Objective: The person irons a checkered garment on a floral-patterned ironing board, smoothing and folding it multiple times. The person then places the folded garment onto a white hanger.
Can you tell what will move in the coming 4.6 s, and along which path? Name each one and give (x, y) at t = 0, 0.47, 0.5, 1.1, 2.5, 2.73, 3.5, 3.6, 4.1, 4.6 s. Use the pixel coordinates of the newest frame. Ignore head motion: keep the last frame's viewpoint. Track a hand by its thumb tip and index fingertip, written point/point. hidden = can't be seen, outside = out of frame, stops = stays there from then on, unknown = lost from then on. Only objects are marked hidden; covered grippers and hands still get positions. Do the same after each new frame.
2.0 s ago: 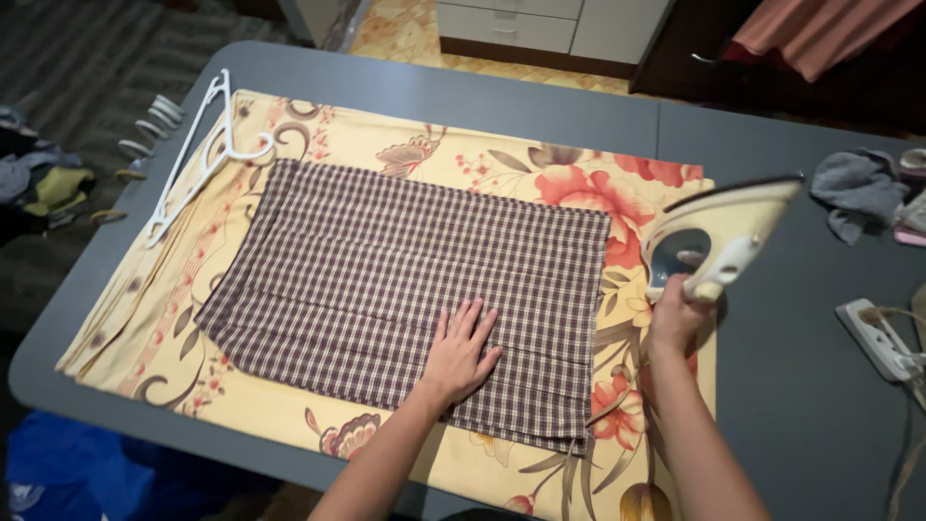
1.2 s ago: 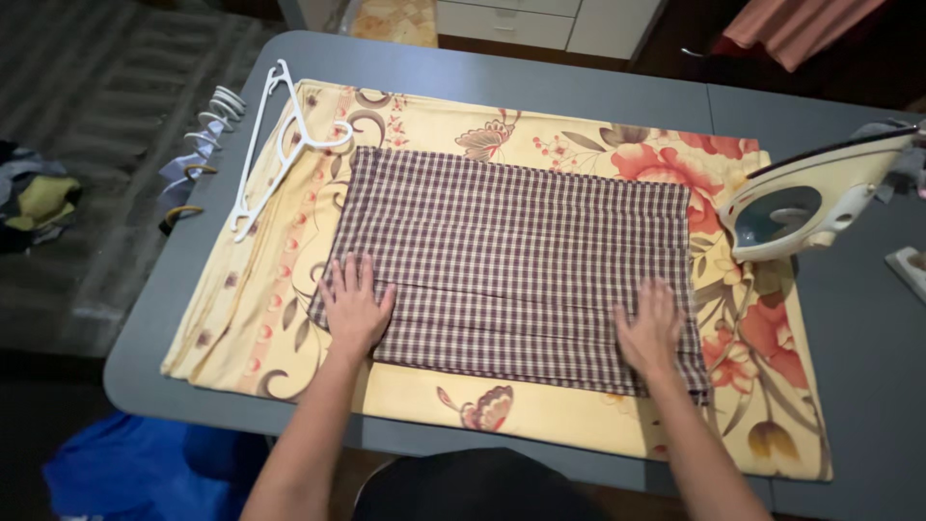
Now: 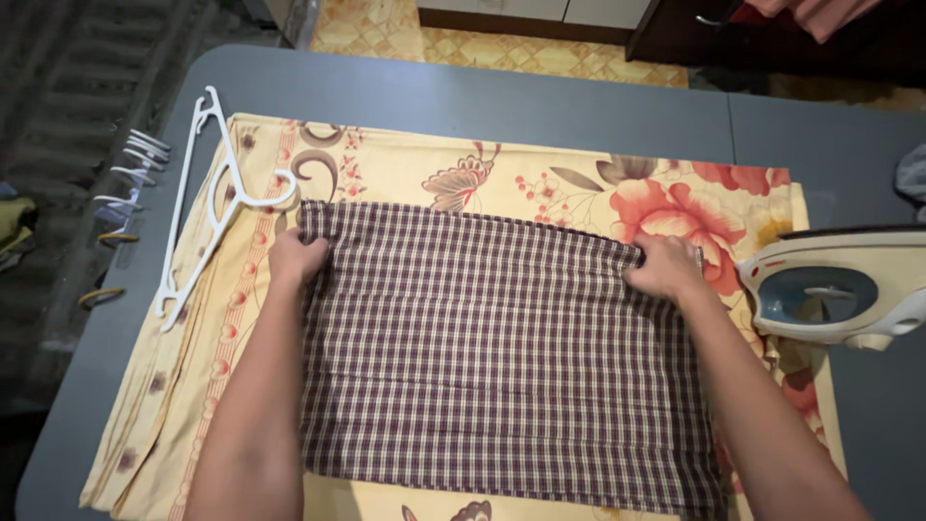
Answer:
checkered pleated skirt: (499, 355) (480, 379) (478, 390) (490, 414) (480, 414) (484, 420) (482, 417) (487, 423) (476, 422) (476, 423)
left hand: (322, 242)/(307, 236) (274, 329)/(274, 304) (271, 345)/(270, 318) (265, 430)/(268, 418) (590, 344)/(568, 338) (606, 377)/(586, 352) (617, 389)/(584, 365) (622, 379)/(596, 359) (561, 367)/(561, 337) (402, 348)/(364, 313)
right hand: (629, 274)/(635, 244) (658, 353)/(668, 333) (660, 367)/(671, 349) (668, 496)/(674, 493) (697, 399)/(696, 393) (661, 358)/(669, 347) (676, 378)/(688, 366) (685, 382)/(705, 376) (611, 396)/(637, 361) (678, 418)/(720, 393)

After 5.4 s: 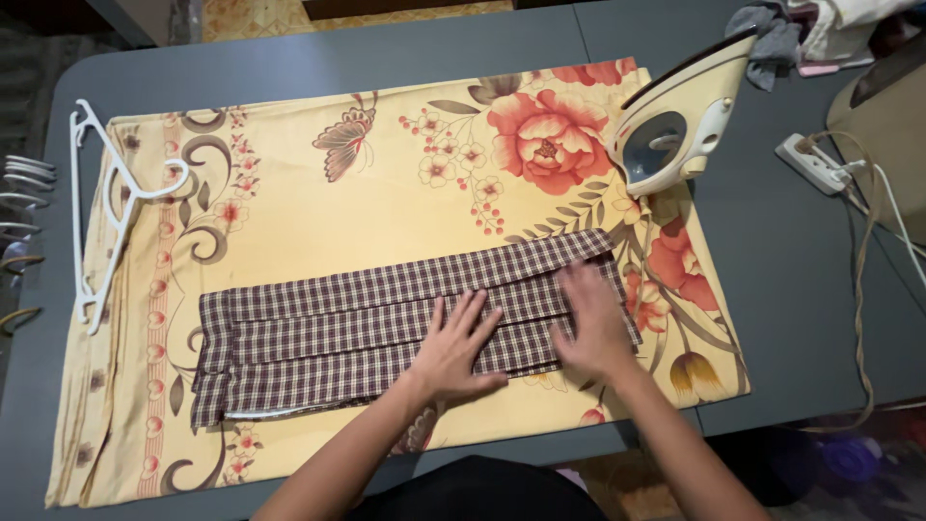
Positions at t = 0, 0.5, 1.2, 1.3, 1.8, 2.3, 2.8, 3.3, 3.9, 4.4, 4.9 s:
checkered pleated skirt: (412, 330) (410, 322) (424, 320) (410, 323) (413, 326) (408, 322) (409, 328) (419, 312) stops
white plastic hanger: (113, 204) (113, 204) (113, 204) (113, 204) (113, 204) (113, 204) (113, 204) (113, 204) (113, 204) (108, 183) (33, 165)
left hand: (501, 369)/(496, 307) (495, 348)/(495, 311) (548, 258)/(530, 246) (559, 263)/(541, 250) (580, 233)/(559, 237) (599, 249)/(576, 247) (600, 273)/(590, 235) (411, 281)/(376, 249) (229, 291)/(211, 279) (133, 235)/(104, 216) (6, 255)/(0, 238)
right hand: (555, 326)/(565, 271) (521, 318)/(519, 293) (600, 275)/(633, 253) (609, 275)/(626, 276) (617, 280)/(639, 278) (601, 286)/(625, 272) (608, 281)/(628, 254) (569, 276)/(596, 245) (507, 267)/(535, 233) (277, 320)/(274, 272) (272, 291)/(275, 262)

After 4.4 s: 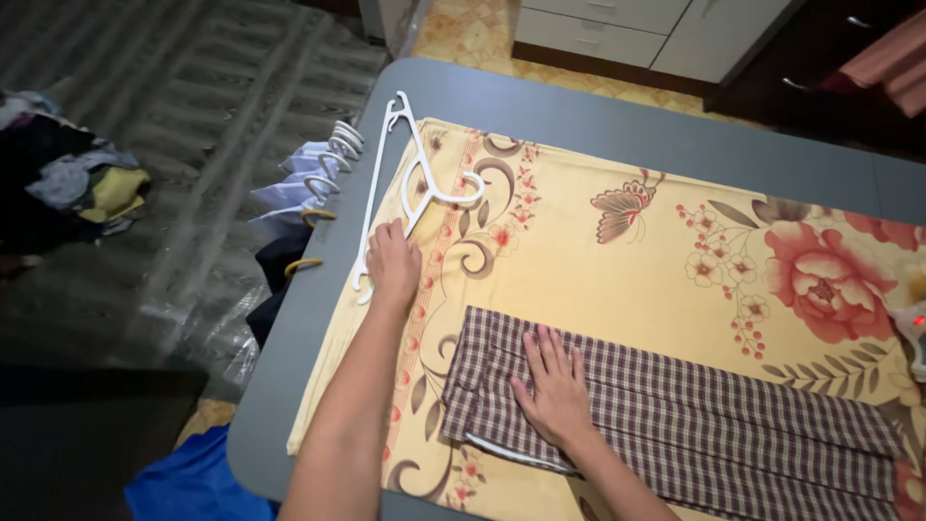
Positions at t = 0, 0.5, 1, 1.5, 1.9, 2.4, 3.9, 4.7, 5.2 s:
checkered pleated skirt: (666, 427) (666, 427) (667, 453) (681, 439) (672, 437) (680, 444) (675, 451) (729, 477) outside
white plastic hanger: (408, 191) (409, 174) (455, 334) (411, 355) (455, 356) (523, 376) (707, 450) (665, 441) outside
left hand: (413, 244)/(400, 220) (368, 245)/(367, 227) (431, 418)/(431, 384) (389, 418)/(389, 390) (430, 416)/(435, 392) (495, 454)/(499, 419) (664, 437)/(630, 380) (640, 385)/(654, 391) outside/(340, 508)
right hand: (514, 379)/(529, 333) (521, 350)/(529, 322) (455, 370)/(456, 334) (505, 332)/(509, 322) (512, 330)/(517, 316) (514, 370)/(521, 349) (712, 471)/(705, 443) (723, 506)/(694, 458) outside

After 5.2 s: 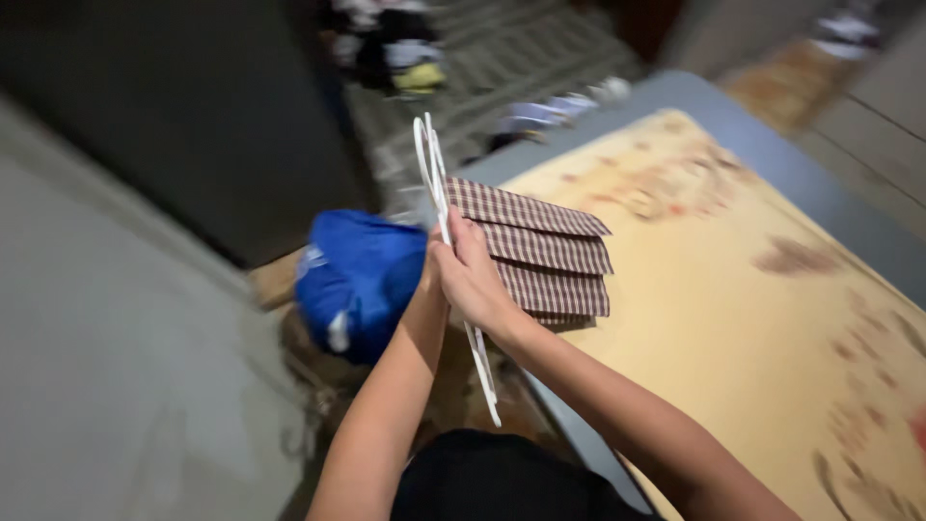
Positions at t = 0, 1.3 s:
checkered pleated skirt: (521, 253) (377, 195)
white plastic hanger: (449, 246) (365, 211)
left hand: (453, 217)/(465, 228) (371, 209)/(367, 193)
right hand: (437, 243)/(432, 231) (362, 236)/(348, 215)

